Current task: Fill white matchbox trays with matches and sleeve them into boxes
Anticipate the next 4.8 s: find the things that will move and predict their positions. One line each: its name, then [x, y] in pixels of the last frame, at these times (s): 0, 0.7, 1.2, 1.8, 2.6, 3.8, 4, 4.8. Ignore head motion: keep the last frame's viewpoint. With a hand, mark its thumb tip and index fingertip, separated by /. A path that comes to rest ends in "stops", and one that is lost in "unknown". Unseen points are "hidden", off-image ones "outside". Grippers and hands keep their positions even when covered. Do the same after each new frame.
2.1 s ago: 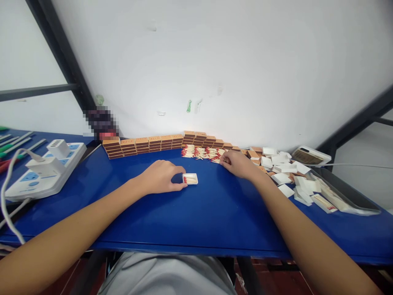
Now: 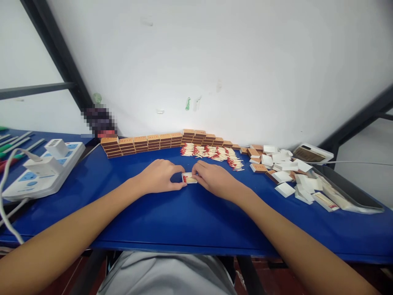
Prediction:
red-tipped match: hidden hidden hidden [216, 160] [216, 160] [190, 175] stops
right hand: [195, 176]/[195, 178] [197, 176]/[196, 178] [219, 160]/[219, 163] [221, 160]/[220, 162] [221, 160]/[219, 162] [193, 173]/[194, 176] [196, 173]/[195, 176] [198, 176]/[197, 177]

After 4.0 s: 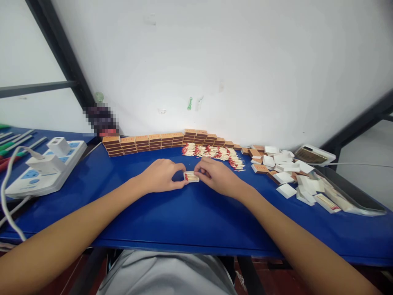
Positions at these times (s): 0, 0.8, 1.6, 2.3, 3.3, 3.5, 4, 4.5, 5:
red-tipped match: hidden hidden hidden [240, 170] [237, 171] [234, 171] [234, 171] [233, 169] [206, 170]
right hand: [198, 173]/[197, 176] [199, 176]/[199, 177] [196, 176]/[196, 178] [243, 164]/[243, 165] [241, 174]/[242, 173] [239, 174]/[242, 173] [237, 176]/[241, 174] [236, 173]/[237, 172] [211, 171]/[213, 174]

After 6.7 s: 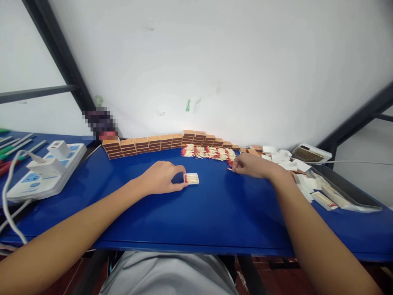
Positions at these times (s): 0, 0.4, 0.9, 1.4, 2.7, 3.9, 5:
red-tipped match: hidden hidden hidden hidden [236, 167] [193, 178] [194, 180]

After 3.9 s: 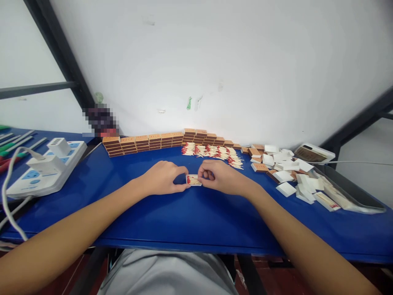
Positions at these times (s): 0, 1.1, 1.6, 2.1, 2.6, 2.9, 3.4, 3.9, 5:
red-tipped match: hidden hidden hidden hidden hidden hidden hidden [236, 168] [197, 177]
right hand: [201, 179]/[201, 181] [201, 181]/[203, 183] [200, 181]/[203, 181] [197, 180]/[200, 183] [222, 165]/[226, 166] [228, 166]/[234, 168] [242, 169]/[242, 169] [237, 172]/[242, 171] [203, 179]/[206, 180]

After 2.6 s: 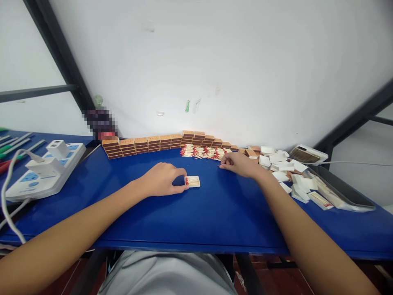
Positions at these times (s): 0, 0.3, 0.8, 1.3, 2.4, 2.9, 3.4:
red-tipped match: hidden hidden hidden [234, 169] [196, 178] [192, 179] hidden
right hand: [220, 166]/[224, 167] [226, 167]/[232, 169] [239, 170]/[240, 170] [234, 173]/[240, 172] [202, 180]/[204, 181] [197, 180]/[199, 180] [236, 169]/[242, 169]

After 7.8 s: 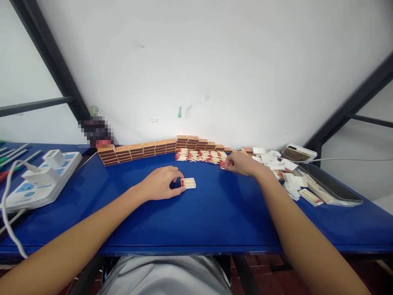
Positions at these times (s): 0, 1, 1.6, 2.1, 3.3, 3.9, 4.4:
red-tipped match: [223, 168] [189, 180] hidden hidden hidden hidden hidden
right hand: [228, 169]/[227, 170] [194, 179]/[195, 181] [223, 163]/[221, 167] [232, 168]/[231, 169] [229, 173]/[232, 173] [227, 173]/[230, 173] [226, 173]/[228, 174]

